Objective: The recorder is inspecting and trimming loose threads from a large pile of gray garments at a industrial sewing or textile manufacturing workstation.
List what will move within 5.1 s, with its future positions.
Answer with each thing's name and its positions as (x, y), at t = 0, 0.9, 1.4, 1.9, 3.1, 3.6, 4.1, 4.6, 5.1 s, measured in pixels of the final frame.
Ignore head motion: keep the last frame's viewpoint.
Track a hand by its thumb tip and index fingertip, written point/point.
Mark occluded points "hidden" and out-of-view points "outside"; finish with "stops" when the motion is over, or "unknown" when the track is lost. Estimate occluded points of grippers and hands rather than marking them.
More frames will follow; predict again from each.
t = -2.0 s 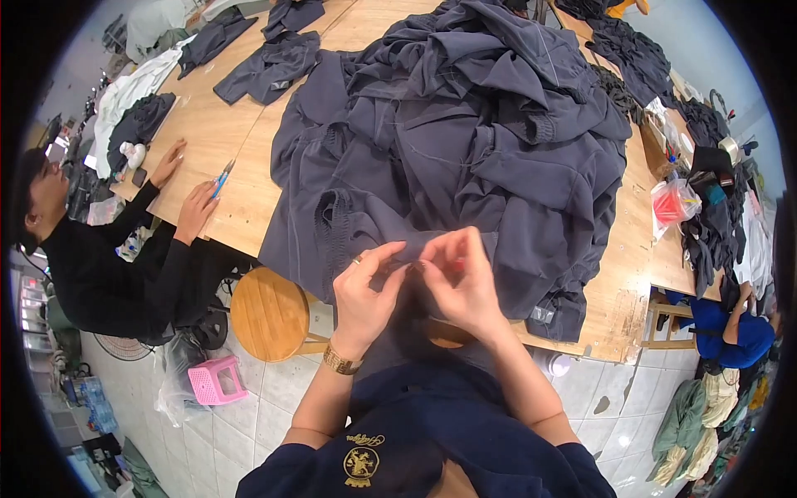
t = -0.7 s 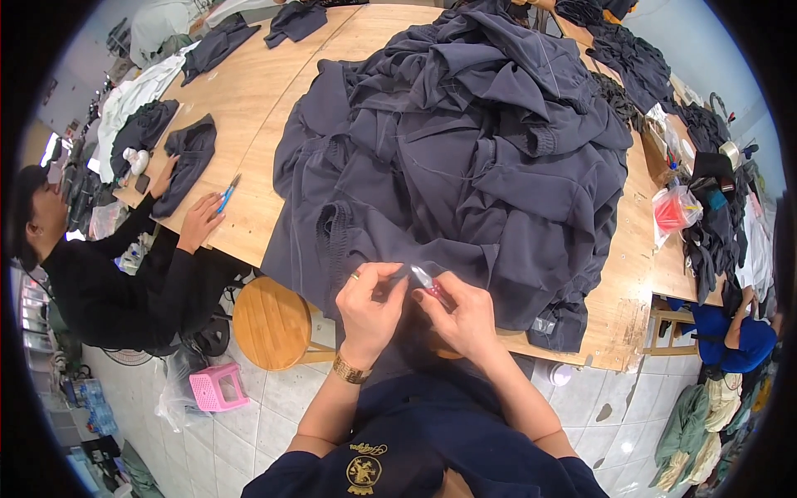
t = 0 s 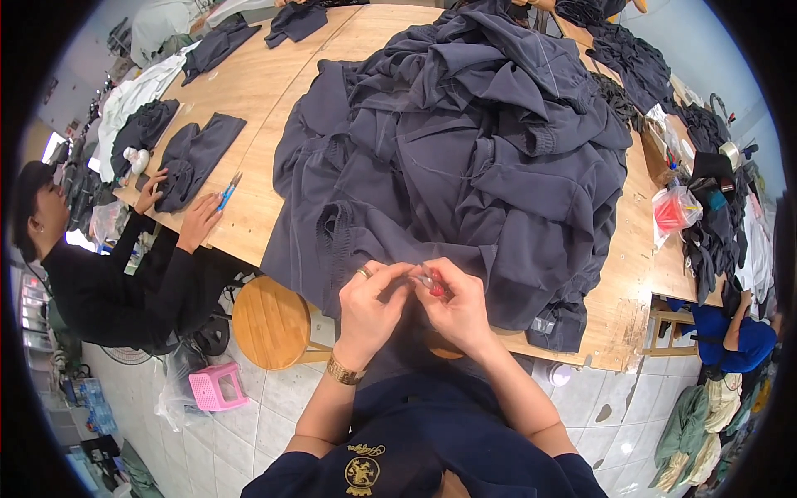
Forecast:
red thread snips: (431, 285) (443, 280) (449, 267) (444, 269) (424, 287) (429, 281) (420, 290) (418, 290) (443, 269)
gray trousers with elastic cuffs: (405, 289) (406, 287) (406, 289) (407, 292) (401, 294) (401, 296) (393, 293) (392, 299) (382, 296)
left hand: (404, 283)/(406, 266) (405, 279)/(386, 235) (406, 282)/(403, 258) (397, 276)/(396, 272) (398, 273)/(396, 270) (400, 274)/(397, 271) (382, 270)/(384, 267) (388, 273)/(389, 268) (360, 273)/(340, 274)
right hand: (417, 283)/(420, 271) (429, 279)/(424, 261) (426, 277)/(429, 273) (444, 278)/(448, 275) (415, 295)/(433, 295) (417, 289)/(436, 290) (412, 300)/(433, 298) (411, 300)/(434, 299) (418, 285)/(447, 275)

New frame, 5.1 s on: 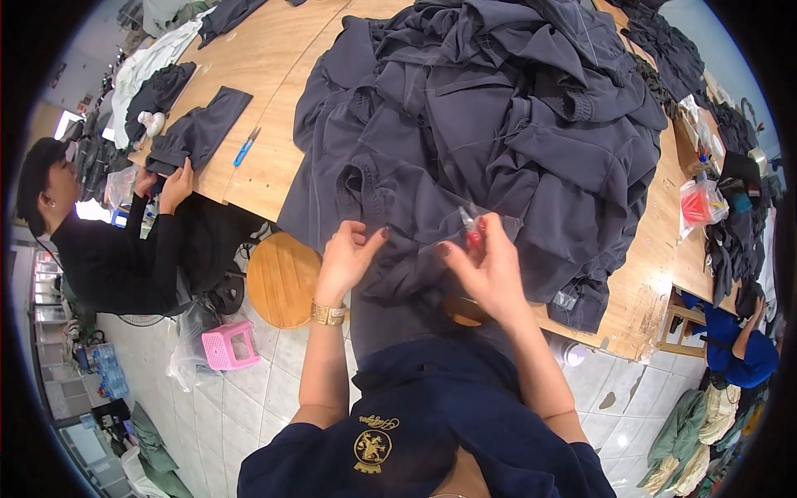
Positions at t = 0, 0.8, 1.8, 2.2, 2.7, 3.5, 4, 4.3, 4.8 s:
red thread snips: (472, 230) (508, 203) (482, 234) (475, 235) (474, 235) (482, 227) (478, 243) (538, 230) (474, 238)
gray trousers with elastic cuffs: (405, 255) (418, 241) (426, 239) (426, 242) (427, 243) (431, 241) (434, 249) (441, 248) (441, 243)
left hand: (382, 230)/(361, 231) (364, 247)/(373, 198) (417, 219)/(421, 203) (418, 221)/(423, 205) (419, 223)/(423, 204) (356, 197)/(443, 200) (380, 203)/(455, 214) (389, 197)/(416, 190) (432, 229)/(438, 238)
right hand: (445, 245)/(475, 237) (469, 213)/(492, 218) (467, 244)/(492, 240) (466, 247)/(492, 242) (465, 248)/(490, 241) (460, 234)/(471, 219) (462, 236)/(458, 223) (504, 225)/(500, 225) (458, 247)/(481, 254)

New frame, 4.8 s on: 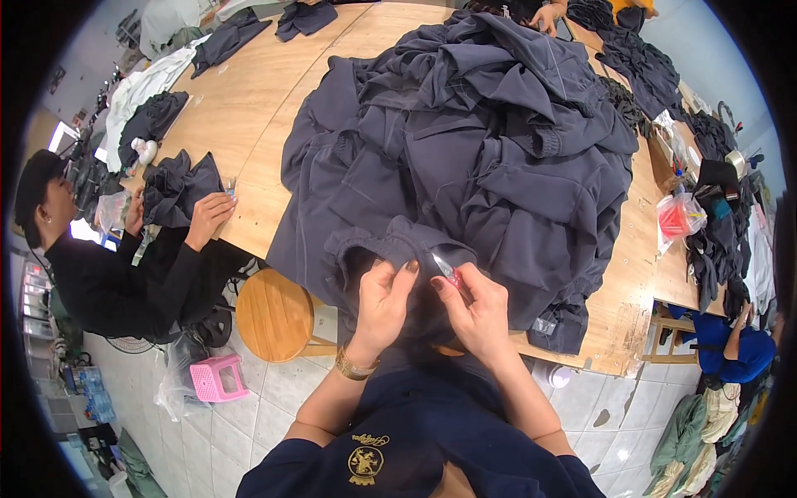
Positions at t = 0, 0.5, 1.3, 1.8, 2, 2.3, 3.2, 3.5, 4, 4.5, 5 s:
red thread snips: (450, 274) (451, 272) (469, 271) (489, 244) (482, 238) (487, 249) (466, 243) (485, 236) (468, 266) (465, 268) (446, 288)
gray trousers with elastic cuffs: (420, 280) (424, 278) (392, 291) (404, 294) (408, 296) (412, 299) (416, 302) (421, 307) (414, 312) stops
left hand: (410, 267)/(417, 275) (422, 272)/(428, 269) (431, 324)/(429, 311) (376, 257)/(386, 269) (381, 271)/(388, 258) (395, 280)/(402, 262) (408, 282)/(412, 232) (418, 287)/(413, 256) (417, 269)/(408, 241) (403, 278)/(412, 246) (407, 285)/(430, 262)
right hand: (435, 283)/(457, 288) (437, 281)/(460, 289) (440, 299)/(470, 276) (449, 268)/(468, 261) (444, 260)/(465, 254) (452, 257)/(468, 252) (429, 266)/(454, 259) (441, 258)/(464, 257) (430, 279)/(450, 276) (451, 284)/(467, 275) (441, 302)/(467, 291)

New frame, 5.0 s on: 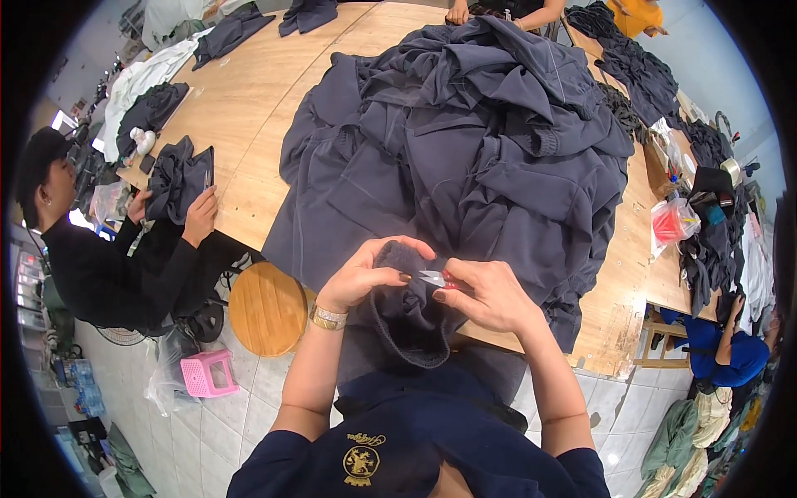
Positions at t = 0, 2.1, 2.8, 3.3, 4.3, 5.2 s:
red thread snips: (442, 281) (469, 269) (451, 276) (470, 261) (468, 243) (470, 240)
gray trousers with elastic cuffs: (411, 309) (420, 299) (415, 299) (421, 297) (403, 299) (431, 299)
left hand: (404, 277)/(427, 255) (422, 271)/(429, 246) (412, 265)/(419, 238) (418, 273)/(425, 239) (359, 239)/(380, 239) (427, 268)/(431, 241)
right hand: (438, 295)/(463, 285) (449, 272)/(452, 259) (443, 286)/(461, 279) (452, 269)/(467, 265) (434, 264)/(463, 249) (451, 259)/(467, 246)

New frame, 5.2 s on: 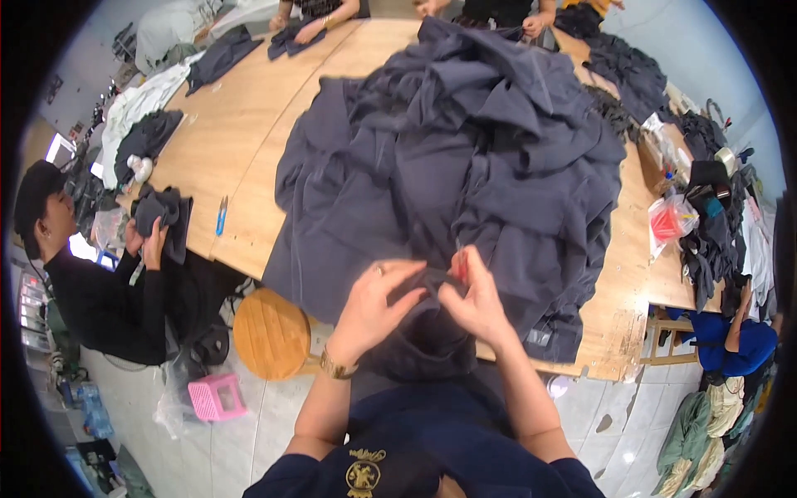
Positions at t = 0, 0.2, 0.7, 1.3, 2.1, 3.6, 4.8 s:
red thread snips: (461, 263) (452, 270) (468, 261) (497, 259) (485, 262) (452, 271) (456, 260)
gray trousers with elastic cuffs: (426, 324) (423, 335) (431, 319) (403, 298) (411, 306) (418, 305) (409, 312)
left hand: (420, 293)/(422, 267) (409, 289)/(411, 283) (411, 301)/(384, 294) (356, 249)/(370, 248) (354, 282)/(349, 292) (406, 284)/(409, 257) (398, 307)/(367, 283)
right hand: (443, 283)/(458, 269) (436, 293)/(450, 271) (440, 278)/(458, 261) (465, 261)/(487, 260) (461, 265)/(477, 262) (432, 286)/(450, 276) (431, 273)/(452, 260)

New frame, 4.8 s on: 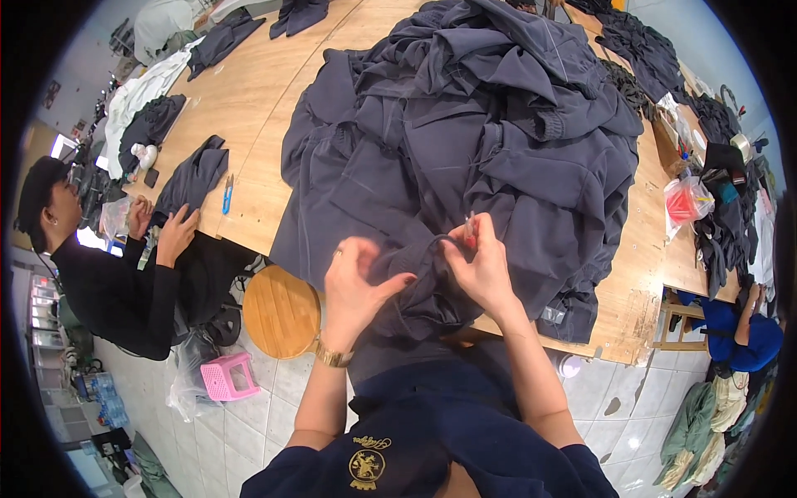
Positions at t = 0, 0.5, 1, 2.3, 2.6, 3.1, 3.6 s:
red thread snips: (471, 232) (503, 222) (495, 227) (455, 288) (494, 258) (473, 259) (458, 266)
gray trousers with elastic cuffs: (421, 286) (423, 278) (407, 274) (400, 272) (387, 279) (387, 280) (393, 283)
left hand: (409, 280)/(377, 255) (360, 278)/(385, 266) (339, 235)/(379, 228) (364, 272)/(369, 239) (322, 267)/(341, 246) (323, 268)/(343, 249) (339, 273)/(354, 253)
right hand: (445, 245)/(466, 231) (467, 220)/(490, 219) (469, 227)/(486, 231) (426, 289)/(449, 280) (461, 257)/(481, 258) (444, 267)/(463, 263) (435, 277)/(453, 262)

